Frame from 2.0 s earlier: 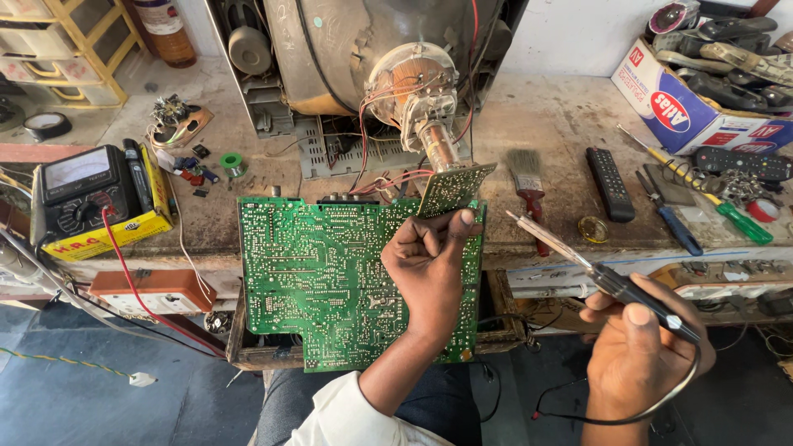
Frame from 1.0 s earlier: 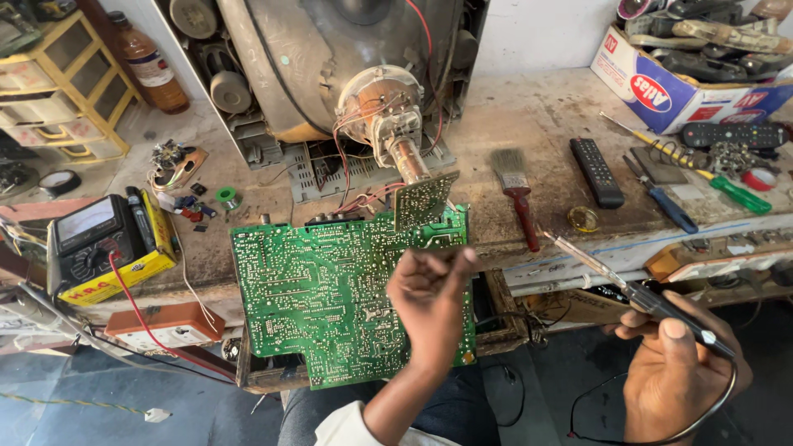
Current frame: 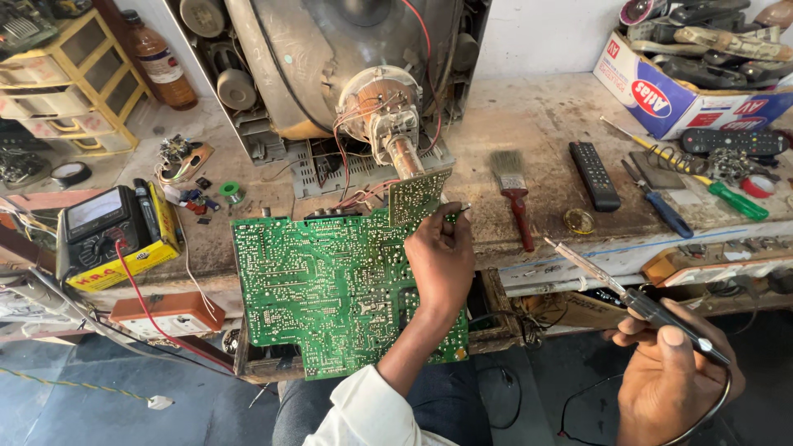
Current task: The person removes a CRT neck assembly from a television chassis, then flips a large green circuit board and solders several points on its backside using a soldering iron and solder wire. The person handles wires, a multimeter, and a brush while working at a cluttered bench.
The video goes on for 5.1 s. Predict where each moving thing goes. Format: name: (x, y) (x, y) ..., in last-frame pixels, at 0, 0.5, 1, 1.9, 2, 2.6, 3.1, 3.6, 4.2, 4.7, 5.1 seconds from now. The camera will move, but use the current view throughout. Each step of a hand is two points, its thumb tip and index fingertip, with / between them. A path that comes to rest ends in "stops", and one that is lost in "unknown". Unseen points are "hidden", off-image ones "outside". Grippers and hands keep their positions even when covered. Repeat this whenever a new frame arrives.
soldering iron with black handle: (634, 299) (629, 300) (619, 302) (535, 260) (519, 255) (511, 248) (508, 249) (531, 250) (595, 262) (634, 282) (641, 291)
left hand: (464, 217)/(459, 208) (446, 232)/(448, 226) (432, 226)/(438, 219) stops
right hand: (671, 330)/(666, 312) (667, 335)/(659, 314) (655, 337)/(646, 318) (565, 285)/(569, 258) (550, 276)/(553, 252) (535, 267)/(538, 244) (532, 267)/(536, 245) (559, 271)/(565, 246) (635, 293)/(638, 263) (676, 314)/(672, 297) (696, 330)/(686, 297)

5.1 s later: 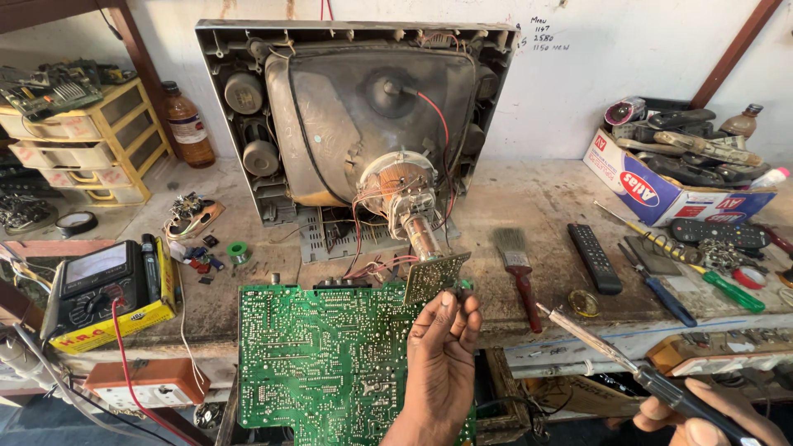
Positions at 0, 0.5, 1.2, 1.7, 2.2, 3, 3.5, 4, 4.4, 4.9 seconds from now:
soldering iron with black handle: (648, 377) (656, 386) (680, 380) (664, 374) (660, 384) (581, 407) (512, 406) (510, 391) stops
bundle of red and brown wires: (358, 232) (358, 232) (355, 230) (350, 174) (281, 202) (252, 273) (328, 306) (331, 305) (340, 298) (343, 300)
left hand: (445, 304)/(451, 296) (446, 302)/(452, 295) (341, 257)/(339, 256) (338, 204)/(342, 201) (262, 236)/(253, 217) (193, 435)/(215, 399) (396, 406)/(380, 386) (398, 402)/(381, 383) (396, 399)/(382, 376) (414, 411)/(392, 384)
right hand: (707, 424)/(694, 387) (710, 399)/(677, 380) (714, 430)/(697, 401) outside/(701, 436) outside/(689, 430) outside/(608, 431) outside/(510, 431) (469, 438)/(502, 408) (467, 442)/(500, 411) (467, 442)/(499, 417)

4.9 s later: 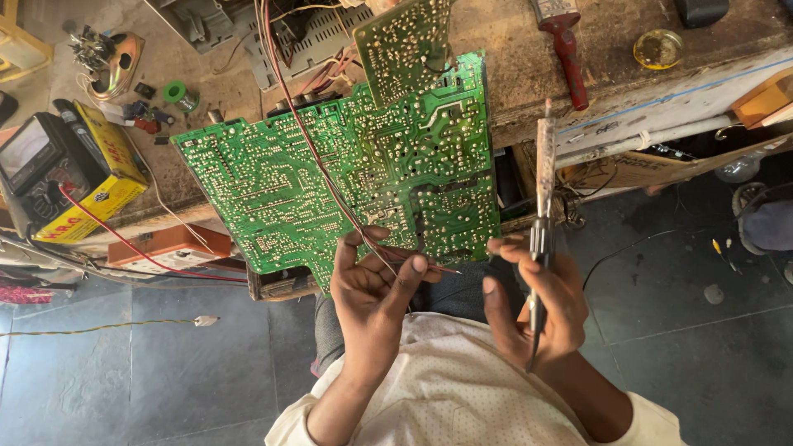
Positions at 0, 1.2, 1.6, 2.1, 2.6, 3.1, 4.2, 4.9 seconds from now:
soldering iron with black handle: (543, 223) (563, 202) (580, 192) (579, 195) (563, 156) (612, 188) (552, 190) (550, 188)
bundle of red and brown wires: (309, 142) (342, 129) (343, 116) (366, 130) (358, 122) (349, 115) (352, 121) (352, 123)
left hand: (417, 258)/(388, 232) (461, 263)/(460, 244) (476, 257)/(474, 239) (457, 234)/(446, 232) (456, 215)/(454, 205) (439, 158)/(430, 155) stops
right hand: (487, 279)/(524, 255) (495, 262)/(544, 235) (503, 249)/(556, 217) (507, 234)/(548, 223) (500, 211)/(537, 186) (629, 238)/(651, 189) (587, 207)/(581, 184) (576, 202)/(583, 176)

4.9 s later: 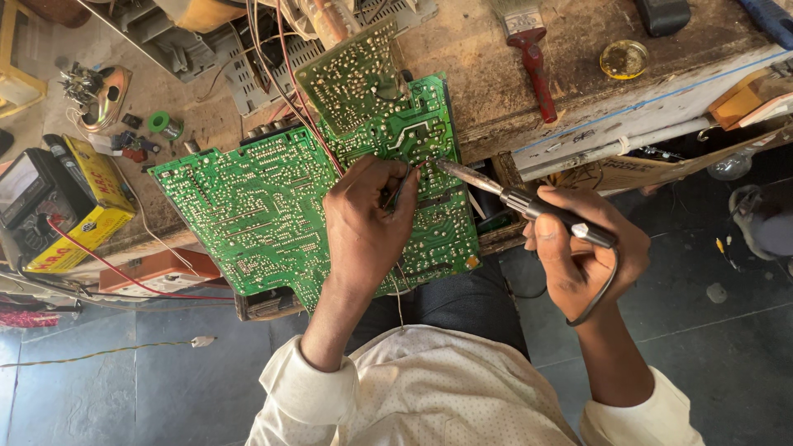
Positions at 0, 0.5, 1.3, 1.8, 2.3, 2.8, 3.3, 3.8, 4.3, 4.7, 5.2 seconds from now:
soldering iron with black handle: (522, 202) (520, 197) (544, 192) (552, 196) (562, 195) (568, 198) (570, 197) (566, 202) (550, 202) (535, 199) (533, 194)
bundle of red and brown wires: (323, 145) (323, 143) (323, 143) (324, 145) (332, 142) (328, 132) (327, 138) (321, 128) (321, 132) stops
left hand: (413, 174)/(403, 172) (414, 173)/(404, 170) (415, 171)/(403, 171) (419, 182)/(410, 175) (424, 222)/(417, 202) (400, 215)/(418, 187) (427, 238)/(445, 228) (412, 198)/(418, 184) stops
right hand: (547, 215)/(552, 188) (543, 208)/(550, 184) (577, 204)/(569, 186) (586, 209)/(577, 192) (600, 210)/(591, 196) (606, 214)/(598, 194) (606, 212)/(600, 189) (604, 215)/(597, 191) (586, 214)/(578, 191) (571, 207)/(563, 187) (570, 202)/(560, 183)

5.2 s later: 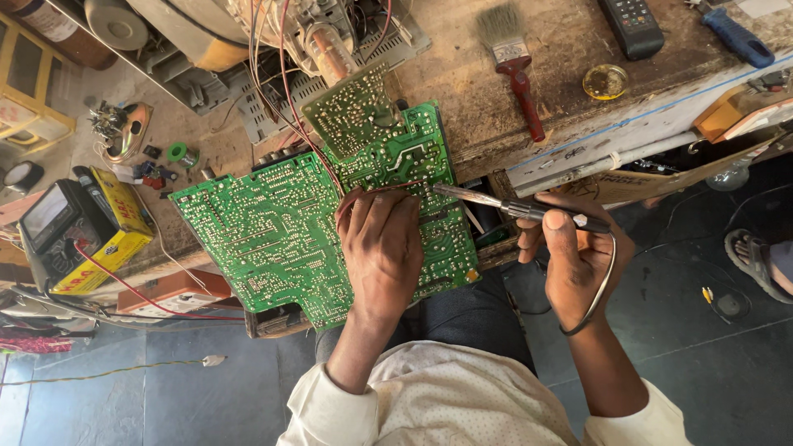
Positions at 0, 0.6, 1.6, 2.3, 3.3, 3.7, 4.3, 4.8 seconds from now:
soldering iron with black handle: (520, 208) (516, 205) (511, 199) (506, 203) (517, 201) (532, 205) (550, 209) (561, 211)
bundle of red and brown wires: (323, 162) (323, 163) (324, 166) (325, 166) (325, 166) (325, 165) (325, 167) (335, 181)
left hand: (412, 213)/(414, 197) (412, 219)/(413, 197) (414, 219)/(412, 197) (416, 215)/(413, 196) (416, 213)/(412, 195) (415, 209)/(412, 197) (416, 211)/(411, 197) (412, 270)/(424, 245)
right hand: (555, 214)/(546, 196) (552, 211)/(542, 194) (542, 196)/(533, 193) (535, 206)/(532, 194) (551, 203)/(543, 190) (571, 207)/(558, 198) (588, 210)/(575, 206) (601, 213)/(587, 209)

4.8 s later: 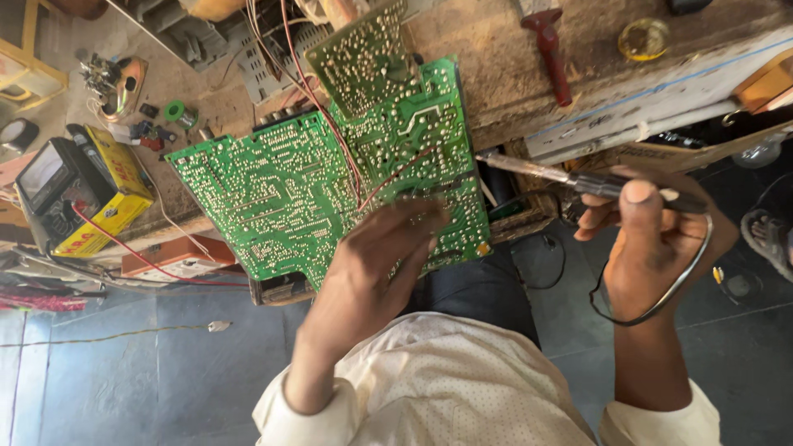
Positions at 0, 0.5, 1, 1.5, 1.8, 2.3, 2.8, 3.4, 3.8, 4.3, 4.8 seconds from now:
soldering iron with black handle: (587, 183) (584, 188) (601, 182) (610, 183) (606, 184) (590, 188) (563, 192) (554, 193) (549, 198) (539, 211) (540, 204)
left hand: (422, 243)/(436, 218) (388, 306)/(399, 296) (423, 265)/(424, 254) (430, 203)/(434, 182) (437, 191)/(435, 183) (439, 176)/(436, 173) (437, 172)/(431, 174) (443, 175)/(435, 175) (441, 172)/(433, 173) stops
right hand: (633, 187)/(616, 182) (626, 188)/(608, 185) (652, 185)/(633, 180) (664, 189)/(642, 181) (660, 190)/(638, 179) (639, 192)/(622, 178) (603, 199)/(593, 181) (591, 200)/(582, 182) (577, 211)/(574, 187) (556, 227)/(563, 201) (563, 223)/(568, 196)

